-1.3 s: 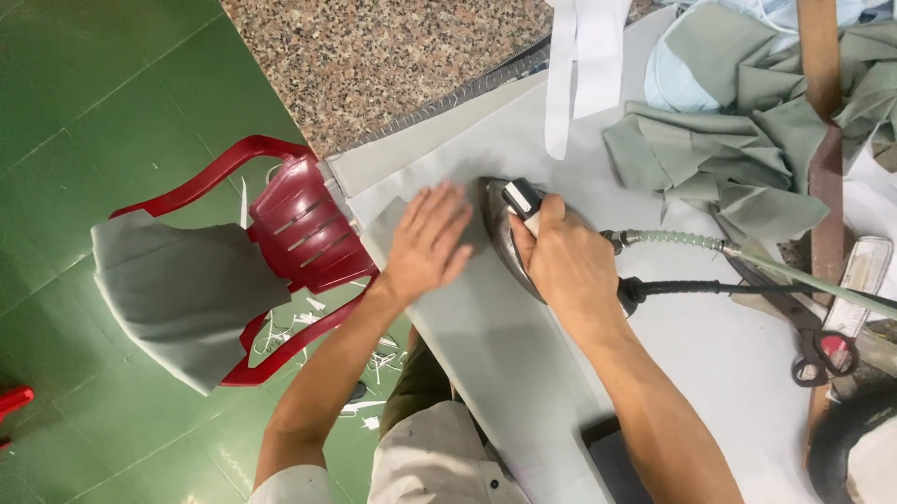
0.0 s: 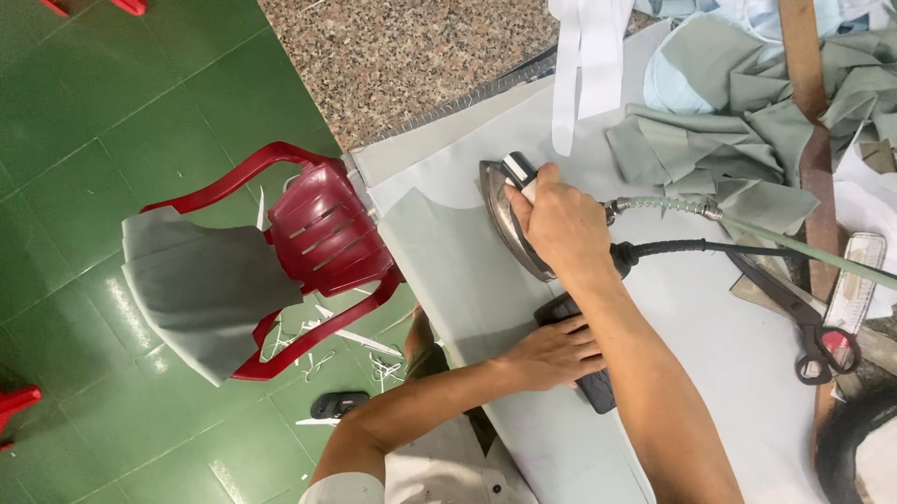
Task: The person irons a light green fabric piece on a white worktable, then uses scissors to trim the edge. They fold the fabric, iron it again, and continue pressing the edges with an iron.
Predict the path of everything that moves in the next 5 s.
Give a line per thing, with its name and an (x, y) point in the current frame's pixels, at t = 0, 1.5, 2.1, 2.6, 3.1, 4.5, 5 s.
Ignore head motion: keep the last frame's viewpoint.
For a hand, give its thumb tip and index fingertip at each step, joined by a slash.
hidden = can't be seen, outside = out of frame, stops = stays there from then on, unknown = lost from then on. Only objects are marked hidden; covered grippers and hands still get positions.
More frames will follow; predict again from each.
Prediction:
metal steam iron: (535, 224) (542, 218) (543, 219) (584, 313) (666, 477) outside outside
black rectangular pressing block: (580, 353) (420, 218) (413, 218) (491, 190) (594, 347) outside outside
left hand: (578, 380)/(609, 359) (428, 245)/(415, 200) (427, 244)/(415, 201) (475, 219)/(511, 180) (541, 334)/(599, 326) outside outside
right hand: (508, 189)/(546, 194) (508, 193)/(541, 193) (506, 190)/(540, 191) (541, 291)/(575, 286) (634, 456)/(654, 448) outside outside

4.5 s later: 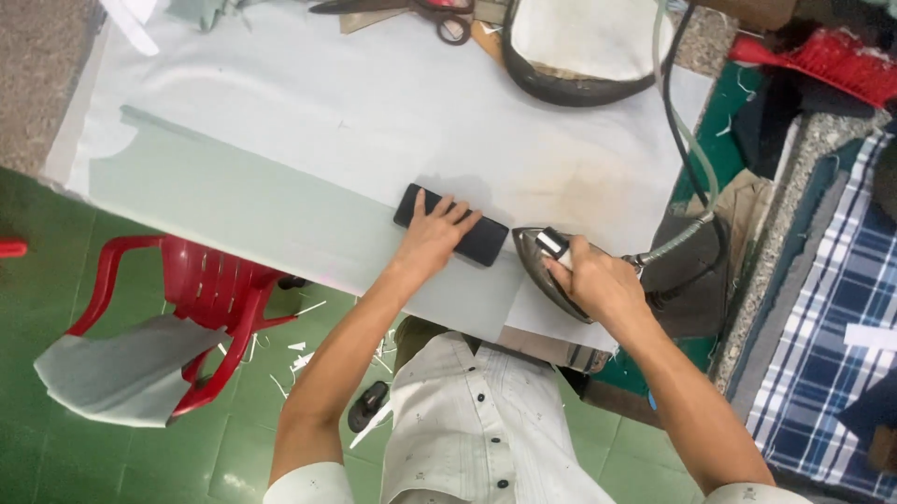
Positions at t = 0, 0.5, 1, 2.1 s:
metal steam iron: (572, 276) (717, 278) (715, 272) hidden
black rectangular pressing block: (450, 224) (540, 248) (552, 231) outside
left hand: (447, 252)/(478, 214) (540, 276)/(564, 238) (553, 258)/(575, 221) (249, 28)/outside
right hand: (550, 265)/(574, 260) (744, 233)/(769, 260) (665, 300)/(731, 264) (362, 200)/(384, 180)

